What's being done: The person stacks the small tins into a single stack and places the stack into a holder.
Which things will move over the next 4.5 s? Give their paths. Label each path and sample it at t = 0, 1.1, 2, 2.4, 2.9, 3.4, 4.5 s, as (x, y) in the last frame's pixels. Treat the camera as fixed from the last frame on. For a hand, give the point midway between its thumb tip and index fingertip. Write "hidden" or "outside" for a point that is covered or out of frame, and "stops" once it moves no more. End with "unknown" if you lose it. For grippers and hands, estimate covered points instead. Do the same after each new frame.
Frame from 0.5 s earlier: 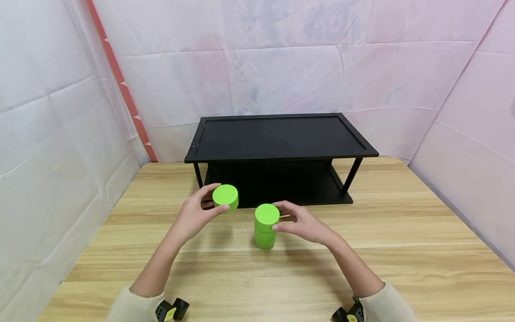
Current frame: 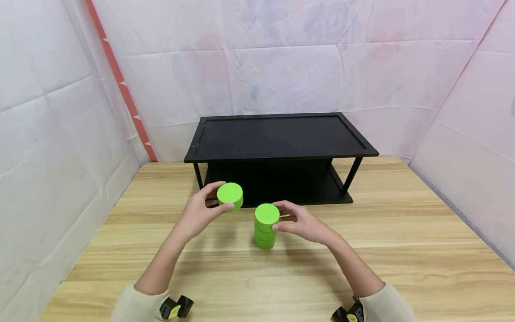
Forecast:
round green tin: (230, 195) (242, 196) (252, 197) (257, 198) (262, 200) (265, 202) (267, 203)
left hand: (233, 195) (246, 196) (256, 197) (260, 197) (265, 199) (270, 201) (271, 203)

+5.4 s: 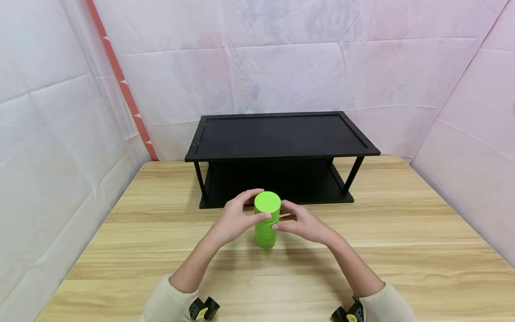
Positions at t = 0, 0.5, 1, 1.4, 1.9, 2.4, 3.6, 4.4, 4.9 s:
left hand: (272, 204) (271, 203) (271, 205) (268, 209) (265, 223) (268, 236) (270, 238) (270, 235) (270, 233)
right hand: (276, 220) (276, 220) (276, 220) (277, 219) (278, 229) (277, 233) stops

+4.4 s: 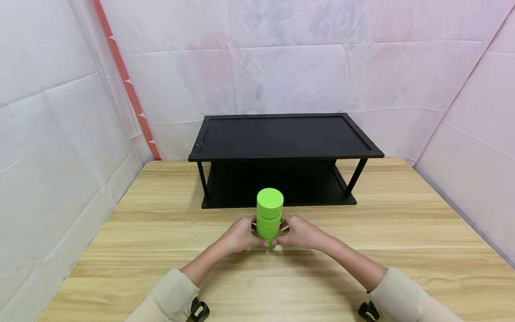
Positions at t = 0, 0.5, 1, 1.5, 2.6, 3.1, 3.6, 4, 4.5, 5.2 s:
round green tin: (270, 202) (271, 198) (272, 197) (272, 196) (274, 189) (276, 186) (278, 182) (279, 178) (280, 175) (282, 169)
stack of round green tins: (269, 229) (269, 226) (270, 225) (270, 225) (273, 219) (274, 217) (275, 213) (276, 210) (277, 207) (278, 202)
left hand: (272, 236) (272, 234) (273, 233) (274, 232) (275, 224) (276, 222) (276, 219) (277, 216) (279, 213) (281, 209)
right hand: (276, 236) (276, 234) (276, 233) (277, 231) (280, 225) (281, 223) (283, 220) (284, 217) (284, 217) (285, 211)

